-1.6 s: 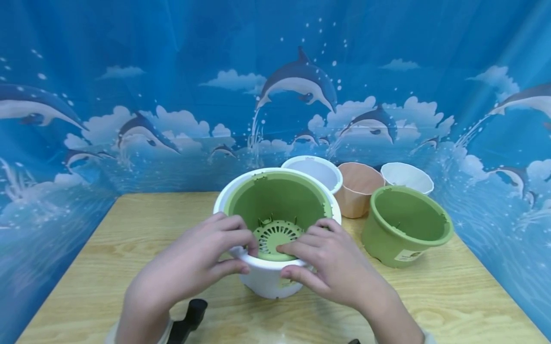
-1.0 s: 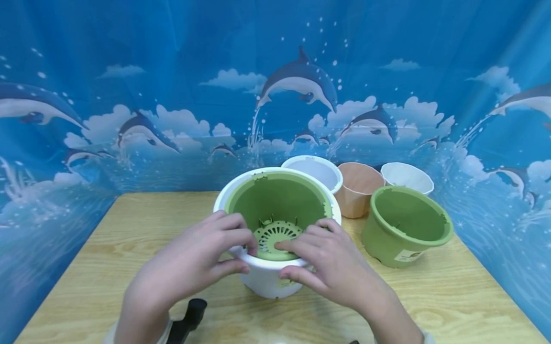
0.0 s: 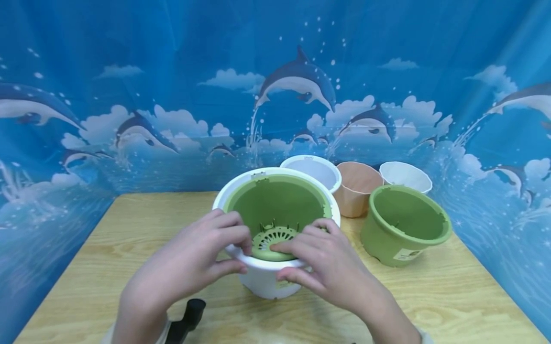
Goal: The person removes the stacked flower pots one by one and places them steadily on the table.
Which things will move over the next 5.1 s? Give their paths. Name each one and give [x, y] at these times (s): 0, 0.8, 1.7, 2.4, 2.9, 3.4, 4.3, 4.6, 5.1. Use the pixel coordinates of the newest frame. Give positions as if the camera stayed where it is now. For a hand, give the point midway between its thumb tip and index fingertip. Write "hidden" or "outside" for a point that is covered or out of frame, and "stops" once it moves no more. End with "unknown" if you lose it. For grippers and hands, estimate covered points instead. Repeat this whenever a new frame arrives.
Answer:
green plastic flower pot: [277, 216] [278, 217] [282, 217] [282, 217] [284, 217] [284, 216] [286, 209] [288, 207] [292, 204]
right hand: [272, 265] [271, 263] [275, 251] [278, 248] [296, 239] [300, 237] [307, 231] [309, 230] [316, 226]

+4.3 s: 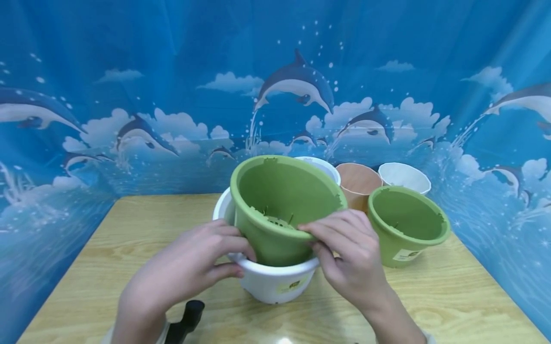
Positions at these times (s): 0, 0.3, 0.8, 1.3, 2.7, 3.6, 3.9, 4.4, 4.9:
green plastic flower pot: [285, 210] [286, 208] [291, 205] [295, 200] [306, 188] [323, 172] [327, 169] [336, 163] [348, 156]
right hand: [305, 232] [307, 231] [314, 226] [319, 225] [339, 221] [361, 215] [366, 214] [378, 214] [394, 212]

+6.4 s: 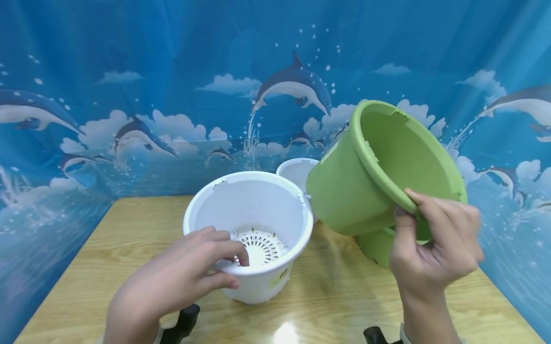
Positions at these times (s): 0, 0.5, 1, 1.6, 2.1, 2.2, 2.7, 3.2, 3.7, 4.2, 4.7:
green plastic flower pot: [381, 171] [381, 186] [372, 195] [361, 208] [355, 216] [354, 218] [350, 224] [346, 228] [344, 232] [343, 236] [341, 242]
large white plastic flower pot: [249, 236] [247, 235] [241, 230] [240, 230] [241, 229] [241, 230] [240, 229] [240, 229] [240, 229] [236, 230] [232, 230]
left hand: [244, 280] [242, 277] [238, 269] [237, 268] [238, 270] [238, 269] [239, 269] [238, 268] [238, 268] [234, 270] [231, 270]
right hand: [408, 197] [400, 192] [387, 195] [370, 201] [359, 205] [356, 207] [345, 213] [336, 218] [332, 222] [331, 223] [327, 228]

